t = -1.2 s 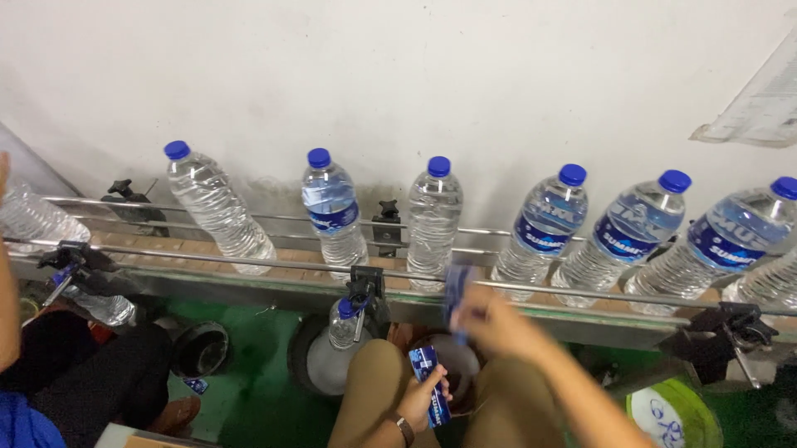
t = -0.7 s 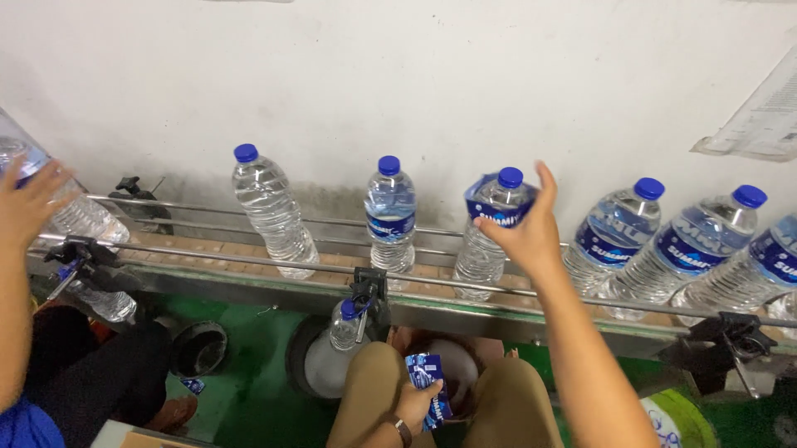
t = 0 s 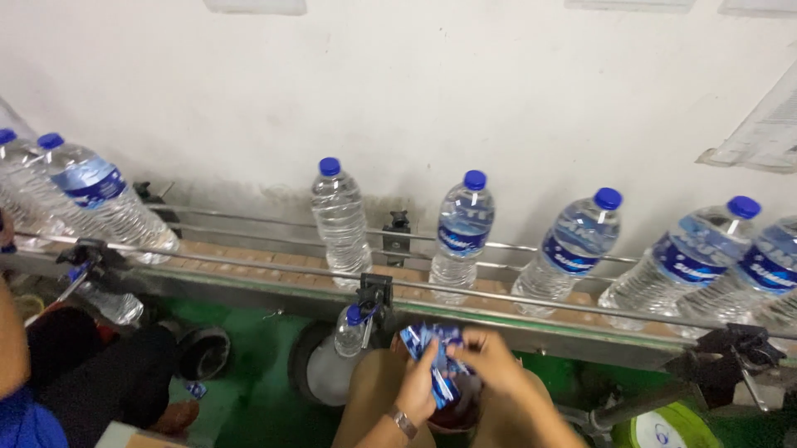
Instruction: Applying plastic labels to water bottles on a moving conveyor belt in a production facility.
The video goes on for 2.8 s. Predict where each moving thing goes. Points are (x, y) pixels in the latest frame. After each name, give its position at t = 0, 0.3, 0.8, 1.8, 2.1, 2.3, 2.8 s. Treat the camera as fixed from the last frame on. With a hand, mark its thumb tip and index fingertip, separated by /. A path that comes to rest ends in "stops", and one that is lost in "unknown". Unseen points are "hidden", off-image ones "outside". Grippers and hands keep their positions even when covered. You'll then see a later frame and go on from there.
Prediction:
stack of blue plastic labels: (431, 368) (387, 288) (386, 272) (411, 287) (402, 282) (402, 267) (395, 266)
blue plastic sleeve label: (448, 346) (454, 178) (390, 200) (587, 237) stops
blue plastic sleeve label: hidden hidden hidden hidden (419, 280) (436, 278) (494, 262)
left hand: (437, 340)/(444, 340) (407, 281)/(413, 288) (410, 272)/(408, 266) (417, 286)/(399, 295) (428, 292)/(417, 286) (418, 277)/(413, 295) (415, 267)/(418, 269)
right hand: (447, 350)/(445, 351) (436, 204)/(452, 198) (390, 223)/(434, 149) (451, 329)/(466, 295) (417, 302)/(421, 290) (439, 283)/(449, 293) (501, 256)/(493, 250)

